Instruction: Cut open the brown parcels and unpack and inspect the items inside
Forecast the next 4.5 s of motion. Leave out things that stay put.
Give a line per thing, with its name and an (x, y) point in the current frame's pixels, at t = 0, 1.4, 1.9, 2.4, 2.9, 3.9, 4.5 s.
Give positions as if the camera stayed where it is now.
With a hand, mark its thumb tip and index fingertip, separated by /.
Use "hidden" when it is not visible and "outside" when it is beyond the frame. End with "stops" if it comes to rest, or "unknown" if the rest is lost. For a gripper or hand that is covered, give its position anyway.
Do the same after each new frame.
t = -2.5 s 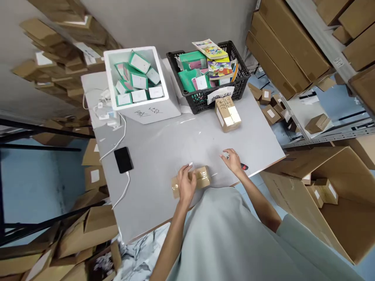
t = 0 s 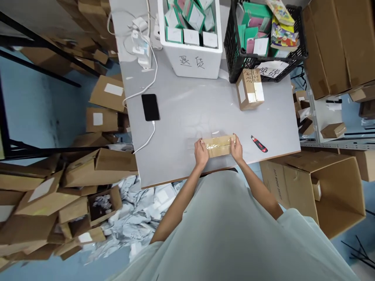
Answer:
red and black utility knife: (260, 144) (256, 141) (254, 141) (234, 147) (222, 147) (215, 146) (226, 143)
left hand: (201, 141)/(203, 138) (200, 140)/(204, 144) (201, 137)/(204, 136) (203, 139)/(208, 136) (205, 138)/(208, 137) (210, 140)/(208, 134) (214, 141)/(211, 135)
right hand: (233, 138)/(233, 133) (255, 145)/(258, 139) (254, 143)/(252, 141) (234, 148)/(231, 144) (223, 147)/(221, 142) (217, 144)/(220, 144) (228, 141)/(231, 141)

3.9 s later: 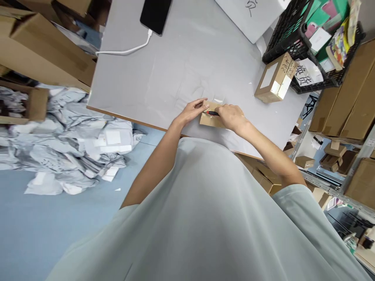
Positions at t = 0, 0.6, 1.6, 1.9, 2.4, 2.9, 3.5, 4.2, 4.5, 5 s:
taped brown parcel: (215, 116) (222, 117) (221, 118) (234, 122) (233, 122) stops
red and black utility knife: (213, 113) (227, 118) (253, 147) (267, 149) (257, 139) (240, 135) (239, 133) (238, 132) (238, 130) (237, 137)
left hand: (210, 105)/(209, 99) (214, 108)/(212, 102) (231, 134)/(241, 112) (230, 132)/(245, 109) (222, 125)/(219, 109) (222, 115)/(217, 112) (222, 114)/(218, 112) (219, 113)/(217, 112) (219, 114)/(217, 111) (216, 115)/(216, 113)
right hand: (216, 114)/(217, 116) (228, 118)/(230, 120) (246, 145)/(242, 145) (255, 146)/(249, 144) (244, 138)/(240, 134) (229, 138)/(228, 126) (229, 138)/(227, 126) (227, 140)/(225, 126) (227, 140)/(225, 124) (230, 150)/(226, 134)

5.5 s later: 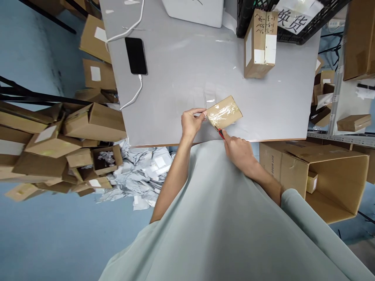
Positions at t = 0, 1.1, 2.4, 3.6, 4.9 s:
taped brown parcel: (224, 114) (225, 115) (227, 111) (228, 110) (232, 116)
red and black utility knife: (221, 133) (217, 128) (242, 112) (242, 109) (262, 120)
left hand: (206, 112)/(207, 111) (206, 114)/(207, 112) (238, 122)/(238, 109) (238, 121)/(238, 108) (228, 130)/(220, 98)
right hand: (228, 143)/(223, 131) (226, 140)/(220, 127) (246, 125)/(245, 110) (246, 122)/(244, 105) (260, 127)/(263, 114)

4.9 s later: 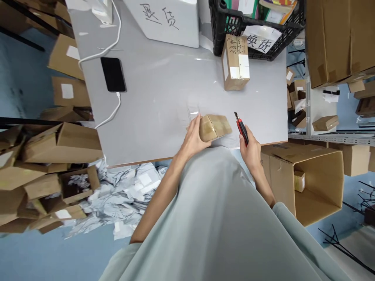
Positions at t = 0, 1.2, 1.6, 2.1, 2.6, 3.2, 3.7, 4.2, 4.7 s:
taped brown parcel: (214, 127) (197, 135) (197, 136) (202, 137) (206, 138) (223, 128) (220, 129) stops
red and black utility knife: (242, 130) (178, 143) (178, 144) (220, 135) (255, 132) (239, 136) (224, 140) (212, 141) (208, 140)
left hand: (212, 141)/(201, 112) (191, 151)/(179, 130) (189, 150)/(180, 131) (193, 150)/(184, 131) (199, 149)/(192, 128) (215, 142)/(209, 115) (204, 127)/(203, 123) stops
right hand: (241, 136)/(243, 123) (194, 142)/(192, 139) (199, 140)/(194, 140) (232, 133)/(226, 133) (256, 134)/(254, 130) unknown

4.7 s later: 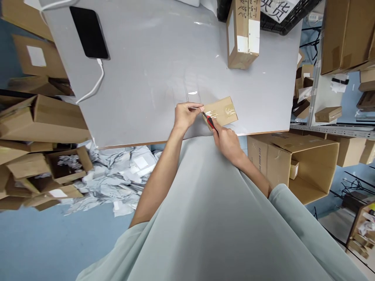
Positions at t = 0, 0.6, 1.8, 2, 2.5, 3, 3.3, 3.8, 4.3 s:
taped brown parcel: (220, 113) (220, 113) (229, 110) (228, 111) (229, 113) (229, 111) (213, 118) (184, 118) (196, 121)
red and black utility knife: (210, 123) (220, 136) (243, 110) (245, 112) (246, 127) (252, 118) (249, 119) (247, 124) (247, 124)
left hand: (204, 108)/(204, 106) (202, 107)/(203, 106) (232, 124)/(236, 112) (231, 124)/(236, 112) (230, 125)/(235, 115) (224, 124)/(230, 100) (198, 130)/(197, 101) (176, 128)/(162, 110) (184, 131)/(172, 113)
right hand: (216, 131)/(212, 117) (224, 143)/(220, 130) (239, 123)/(240, 106) (240, 127)/(240, 109) (243, 139)/(245, 125) (247, 124)/(251, 119) (244, 126)/(249, 121) (209, 115)/(206, 117) (215, 114)/(216, 99)

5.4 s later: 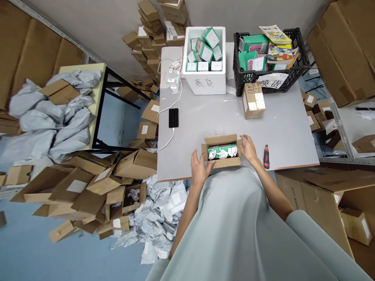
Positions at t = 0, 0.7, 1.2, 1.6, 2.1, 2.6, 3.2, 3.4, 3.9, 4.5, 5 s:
green product box: (222, 151) (222, 151) (222, 151) (222, 151) (222, 151) (220, 148) (223, 150) (224, 150) (208, 142) (163, 140) (168, 144)
crumpled white packing paper: (223, 153) (223, 153) (227, 153) (225, 156) (222, 138) (218, 117) stops
left hand: (214, 161)/(208, 154) (221, 157)/(214, 148) (223, 157)/(222, 150) (221, 160)/(224, 156) (217, 141)/(221, 137) (215, 148)/(217, 142) (217, 157)/(221, 146) (217, 157)/(221, 145) (206, 159)/(207, 142) (182, 155)/(175, 146) (192, 147)/(184, 137)
right hand: (240, 144)/(239, 136) (236, 153)/(232, 150) (232, 155)/(231, 150) (232, 156)/(228, 153) (226, 141)/(219, 135) (233, 143)/(229, 139) (233, 153)/(230, 147) (234, 153)/(231, 148) (228, 153)/(221, 143) (189, 141)/(183, 137) (207, 133)/(204, 127)

